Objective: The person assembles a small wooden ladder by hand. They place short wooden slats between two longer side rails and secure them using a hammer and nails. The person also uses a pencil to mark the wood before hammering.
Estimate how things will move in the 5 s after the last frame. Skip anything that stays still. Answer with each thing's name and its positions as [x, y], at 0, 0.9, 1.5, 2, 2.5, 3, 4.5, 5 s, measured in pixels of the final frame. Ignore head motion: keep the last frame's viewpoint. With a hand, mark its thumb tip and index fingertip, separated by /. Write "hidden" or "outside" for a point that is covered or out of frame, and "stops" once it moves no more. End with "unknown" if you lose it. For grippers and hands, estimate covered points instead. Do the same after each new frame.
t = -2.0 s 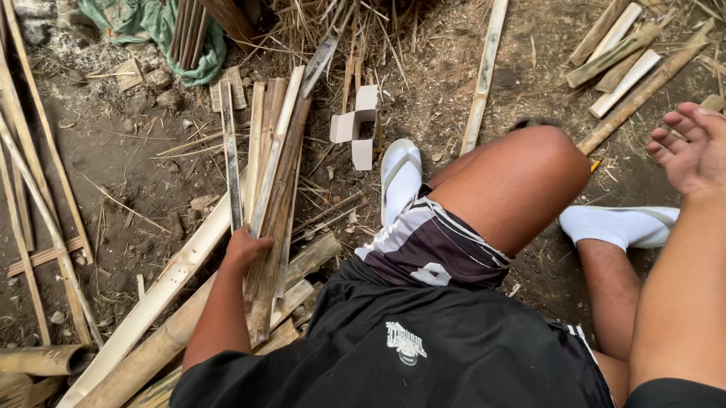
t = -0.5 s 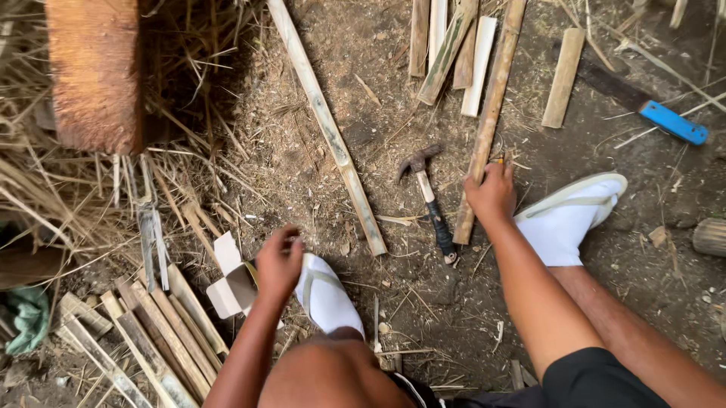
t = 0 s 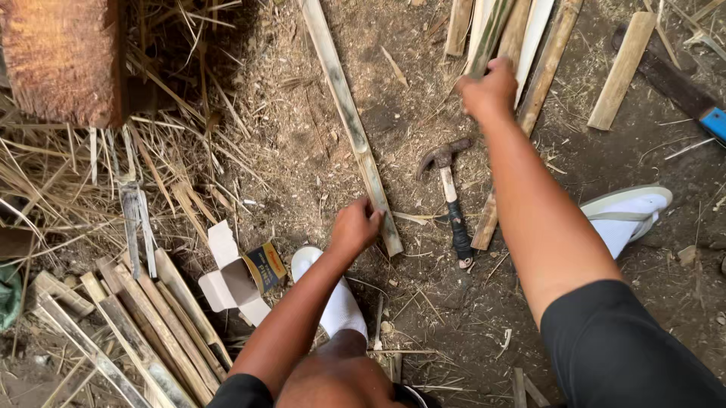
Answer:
long pale bamboo rail: [346, 108] [341, 135] [370, 114] [358, 124] [359, 120] [358, 120] [355, 133] [355, 133]
claw hammer with black grip: [451, 202] [448, 191] [604, 174] [652, 178] [652, 178] [652, 178] [652, 178] hidden
short bamboo slat with greenish back: [490, 36] [397, 190] [401, 200] [401, 200] [405, 185] [411, 174] [413, 184] [413, 184]
left hand: [381, 212]/[369, 212] [365, 222]/[358, 216] [360, 231]/[363, 219] [359, 222]/[362, 209] [362, 206]/[366, 193] [364, 197]/[367, 187] [215, 268]/[213, 267] [242, 282]/[237, 283]
right hand: [466, 81]/[484, 73] [437, 201]/[451, 183] [598, 163]/[606, 165] [499, 132]/[499, 118] [417, 202]/[414, 191] [419, 183]/[411, 164] [573, 189]/[572, 172] unknown

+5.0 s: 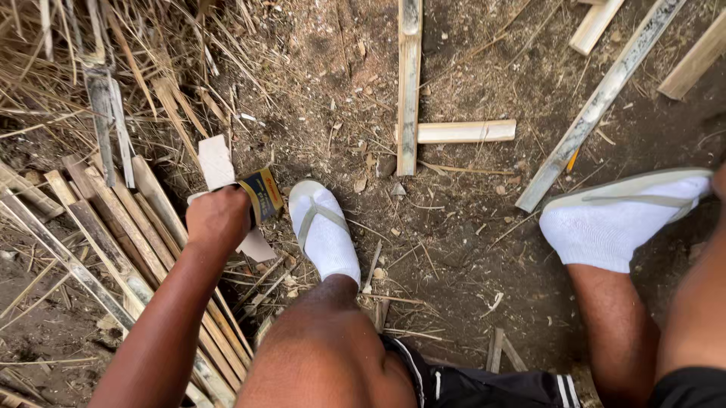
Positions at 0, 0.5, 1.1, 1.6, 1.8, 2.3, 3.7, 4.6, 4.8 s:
long pale bamboo rail: [410, 45] [410, 45] [410, 45] [401, 80] [409, 74] [407, 66] [415, 64] [420, 54] [419, 44]
claw hammer with black grip: hidden hidden [472, 211] [455, 207] [453, 206] [448, 203] [456, 201] [452, 187] [475, 210]
left hand: [238, 214]/[232, 215] [245, 210]/[247, 206] [223, 197]/[215, 196] [398, 143]/[400, 126] [411, 134]/[411, 120] [410, 135]/[407, 127] [415, 110]/[402, 111] stops

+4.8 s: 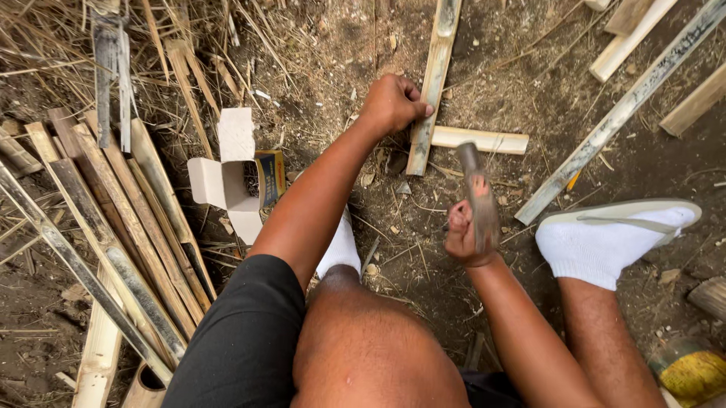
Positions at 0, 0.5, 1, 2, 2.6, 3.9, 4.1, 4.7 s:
long pale bamboo rail: [441, 48] [441, 40] [434, 51] [440, 51] [453, 42] [441, 64] stops
claw hammer with black grip: [474, 215] [444, 192] [459, 258] [459, 258] [459, 258] [447, 256] [441, 257] [460, 284]
short bamboo slat with tan back: [627, 16] [627, 16] [627, 16] [541, 53] [490, 62] [504, 68] stops
left hand: [430, 112]/[417, 112] [430, 110]/[417, 108] [422, 156]/[415, 154] [430, 91]/[428, 80] [437, 80]/[438, 68] [246, 177]/[242, 173] [229, 188]/[223, 184] [243, 168]/[233, 165]
right hand: [459, 207]/[458, 193] [445, 199]/[450, 199] [515, 199]/[523, 200] [547, 90]/[568, 70] [517, 81]/[516, 56] [461, 273]/[474, 259] [465, 269]/[470, 254] [482, 302]/[493, 291]

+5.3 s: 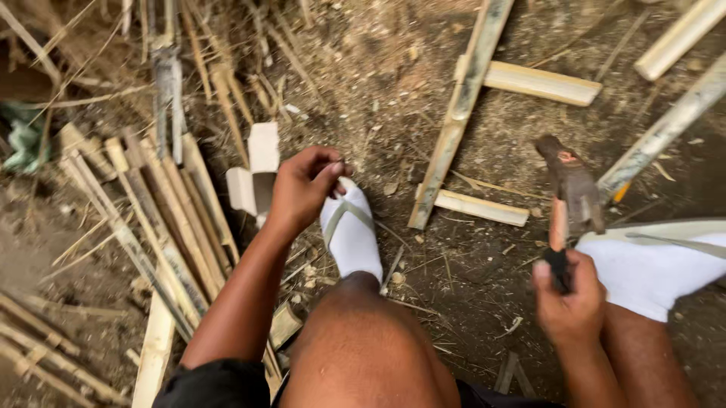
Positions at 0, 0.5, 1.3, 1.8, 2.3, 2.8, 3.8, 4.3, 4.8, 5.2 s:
long pale bamboo rail: [468, 82] [479, 72] [474, 70] [479, 65] [474, 71] [473, 72] [475, 59] [481, 61] stops
claw hammer with black grip: [558, 244] [527, 186] [494, 147] [513, 155] [526, 154] [521, 158] [485, 138] [526, 172] [542, 129] [543, 110]
left hand: [336, 166]/[339, 163] [477, 70]/[481, 59] [475, 69]/[476, 60] [475, 97]/[468, 87] [472, 98]/[471, 79] [472, 93]/[476, 93] [472, 95]/[477, 98] [472, 97]/[476, 96] [473, 96]/[475, 93] [473, 97]/[477, 89]
right hand: [542, 264]/[553, 258] [522, 206]/[504, 214] [490, 169]/[485, 186] [505, 178]/[493, 197] [523, 176]/[524, 190] [517, 177]/[518, 188] [479, 162]/[472, 179] [506, 198]/[490, 202] [533, 166]/[514, 168] [543, 135]/[527, 157]

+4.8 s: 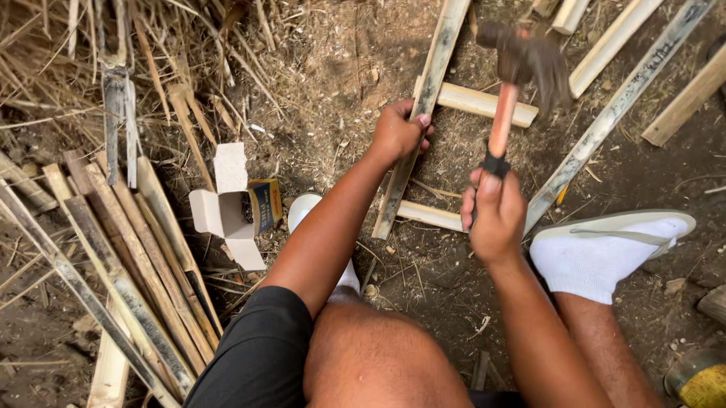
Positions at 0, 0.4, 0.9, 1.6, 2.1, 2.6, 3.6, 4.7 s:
long pale bamboo rail: [430, 86] [430, 87] [428, 84] [426, 85] [402, 122] [385, 127] [430, 111] [423, 121]
claw hammer with black grip: [497, 147] [495, 130] [471, 152] [466, 165] [682, 209] [681, 197] [681, 197] [684, 189]
short bamboo slat with greenish back: [437, 216] [437, 216] [437, 216] [437, 216] [445, 268] [437, 260] stops
short bamboo slat with tan back: [479, 103] [479, 103] [479, 103] [479, 103] [465, 163] [485, 151] stops
short cream bamboo slat: [613, 45] [613, 45] [613, 45] [613, 45] [613, 45] [617, 49] [475, 86] [497, 83]
left hand: [427, 117]/[429, 115] [427, 119]/[430, 112] [427, 117]/[430, 115] [427, 122]/[427, 117] [409, 184]/[410, 186] [381, 151]/[371, 148] [423, 117]/[423, 98] [236, 213]/[234, 209]
right hand: [491, 181]/[474, 183] [496, 152]/[483, 172] [470, 175]/[473, 187] [467, 188]/[467, 190] [660, 237]/[671, 251] [575, 69]/[610, 67] [507, 106]/[502, 81] [650, 212]/[688, 198]

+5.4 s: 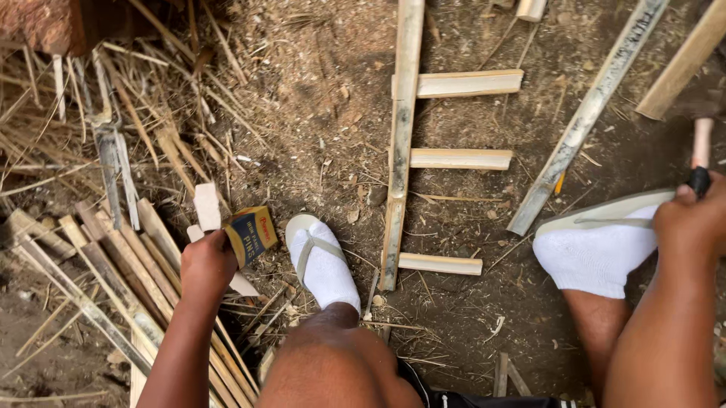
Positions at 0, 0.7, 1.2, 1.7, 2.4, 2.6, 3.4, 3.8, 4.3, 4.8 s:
long pale bamboo rail: [403, 122] [399, 119] [405, 120] [404, 118] [400, 113] [402, 106] [399, 104] [402, 100] [347, 67] [347, 71]
long mottled bamboo rail: [596, 102] [596, 102] [596, 102] [596, 102] [596, 102] [596, 102] [596, 102] [596, 102] [596, 102] [649, 132]
claw hammer with black grip: [700, 168] [464, 167] [438, 156] [465, 130] [427, 151] [462, 183] [432, 145] [443, 142] [708, 170] [707, 176]
short bamboo slat with greenish back: [438, 264] [438, 264] [438, 264] [438, 264] [438, 264] [438, 264] [438, 264] [438, 264] [430, 216] [431, 217]
short bamboo slat with tan back: [456, 159] [456, 159] [456, 159] [456, 159] [456, 159] [456, 159] [456, 159] [456, 159] [422, 96] [416, 93]
short cream bamboo slat: [462, 84] [462, 84] [462, 84] [462, 84] [462, 84] [462, 84] [462, 84] [462, 84] [408, 8] [406, 3]
left hand: [232, 243]/[230, 240] [389, 85]/[392, 74] [405, 76]/[399, 66] [403, 105]/[395, 105] [401, 98]/[409, 104] [402, 98]/[409, 101] [403, 100]/[410, 104] [400, 105]/[405, 104] [346, 53]/[348, 51] [338, 150]/[337, 135]
right hand: [686, 196]/[699, 181] [463, 188]/[458, 187] [437, 172]/[438, 171] [460, 149]/[460, 161] [427, 168]/[428, 165] [449, 193]/[444, 182] [433, 163]/[440, 161] [439, 150]/[443, 160] [690, 187]/[720, 186] [568, 165]/[577, 162]

